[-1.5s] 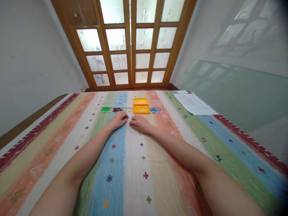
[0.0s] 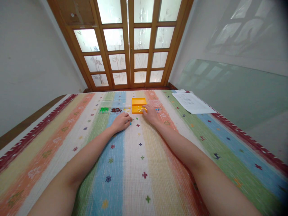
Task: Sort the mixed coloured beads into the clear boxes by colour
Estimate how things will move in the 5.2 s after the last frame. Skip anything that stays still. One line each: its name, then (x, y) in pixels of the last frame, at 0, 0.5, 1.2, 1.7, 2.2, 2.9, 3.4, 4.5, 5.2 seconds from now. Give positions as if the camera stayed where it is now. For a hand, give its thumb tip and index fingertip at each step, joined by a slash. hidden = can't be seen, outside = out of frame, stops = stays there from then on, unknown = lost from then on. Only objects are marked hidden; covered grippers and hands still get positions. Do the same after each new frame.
left hand: (130, 121)/(133, 121) (132, 121)/(133, 121) (118, 111)/(119, 111) (103, 108)/(104, 108) (102, 108)/(104, 107) (113, 110)/(115, 110) (123, 116)/(125, 115) (121, 115)/(122, 115) (123, 116)/(124, 117)
right hand: (144, 109)/(142, 107) (141, 111)/(139, 111) (134, 119)/(132, 118) (131, 124)/(130, 124) (131, 125)/(130, 125) (132, 123)/(131, 124) (134, 119)/(133, 120) (128, 125)/(125, 123) (135, 113)/(132, 110)

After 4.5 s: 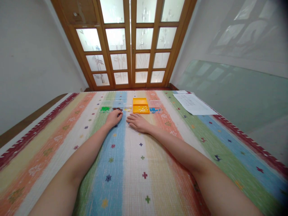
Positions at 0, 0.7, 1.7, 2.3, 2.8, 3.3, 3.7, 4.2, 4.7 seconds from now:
left hand: (122, 115)/(123, 115) (124, 116)/(125, 116) (133, 123)/(137, 122) (131, 119)/(135, 119) (102, 105)/(106, 104) (107, 106)/(111, 106) (116, 109)/(118, 110) (117, 110)/(120, 111) (121, 113)/(124, 112)
right hand: (129, 125)/(126, 122) (136, 113)/(133, 110) (140, 111)/(138, 110) (140, 111)/(138, 110) (140, 112)/(137, 110) (135, 119)/(133, 120) (132, 124)/(129, 124) (133, 123)/(131, 124) (136, 115)/(134, 115)

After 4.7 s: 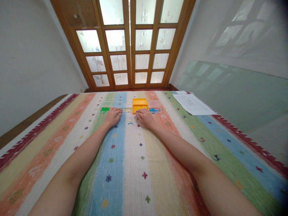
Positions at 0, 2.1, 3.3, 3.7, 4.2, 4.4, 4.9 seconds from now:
left hand: (121, 113)/(123, 113) (126, 118)/(128, 118) (125, 116)/(127, 116) (108, 109)/(109, 107) (110, 109)/(110, 106) (113, 110)/(114, 107) (117, 112)/(118, 108)
right hand: (136, 115)/(134, 115) (159, 104)/(156, 106) (146, 110)/(146, 112) (145, 110)/(145, 113) (133, 123)/(130, 122) (132, 125)/(128, 124) (134, 121)/(130, 119)

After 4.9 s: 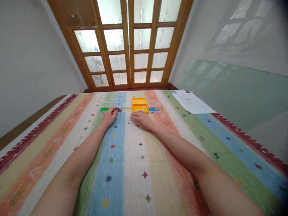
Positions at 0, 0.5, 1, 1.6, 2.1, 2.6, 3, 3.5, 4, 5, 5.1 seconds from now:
small blue bead: (128, 123) (128, 123) (128, 123) (139, 114) (148, 108) hidden hidden hidden hidden hidden hidden
left hand: (116, 112)/(118, 108) (119, 113)/(121, 110) (120, 114)/(122, 111) (120, 114)/(122, 111) (121, 115)/(123, 111) (128, 120)/(130, 119) (133, 123)/(136, 120) (136, 125)/(139, 121) (120, 111)/(123, 108) (109, 108)/(111, 107) (109, 108)/(111, 107)
right hand: (134, 120)/(130, 118) (142, 112)/(139, 106) (138, 115)/(134, 112) (130, 126)/(128, 126) (148, 106)/(144, 105) (147, 108)/(146, 111) (141, 113)/(141, 116) (142, 112)/(142, 115) (140, 114)/(140, 116) (138, 114)/(134, 110) (140, 112)/(137, 107)

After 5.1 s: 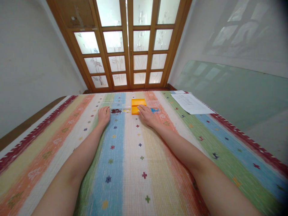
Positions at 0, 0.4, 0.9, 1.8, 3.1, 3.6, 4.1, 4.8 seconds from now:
left hand: (109, 109)/(110, 108) (108, 109)/(110, 108) (110, 109)/(110, 107) (130, 116)/(133, 109) (132, 118)/(133, 111) (128, 115)/(129, 109) (128, 116)/(129, 111) (125, 109)/(126, 104)
right hand: (140, 113)/(136, 108) (145, 109)/(143, 106) (153, 104)/(152, 100) (149, 109)/(149, 108) (143, 103)/(143, 101) (147, 110)/(143, 105) (141, 118)/(137, 113) (143, 115)/(138, 112)

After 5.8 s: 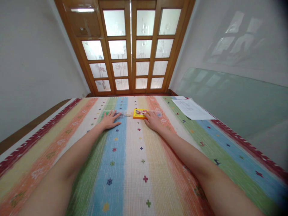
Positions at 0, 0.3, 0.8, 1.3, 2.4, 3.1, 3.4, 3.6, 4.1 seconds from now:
left hand: (121, 122)/(121, 113) (121, 122)/(121, 113) (116, 117)/(113, 111) (119, 117)/(115, 111) (117, 118)/(115, 112) (117, 117)/(115, 112) (115, 117)/(115, 111) (113, 117)/(114, 112) (112, 117)/(112, 113)
right hand: (146, 119)/(143, 115) (147, 118)/(146, 114) (149, 118)/(150, 112) (145, 118)/(144, 113) (138, 117)/(135, 112) (143, 117)/(140, 111) (151, 116)/(150, 111) (156, 118)/(154, 112) (156, 117)/(154, 112)

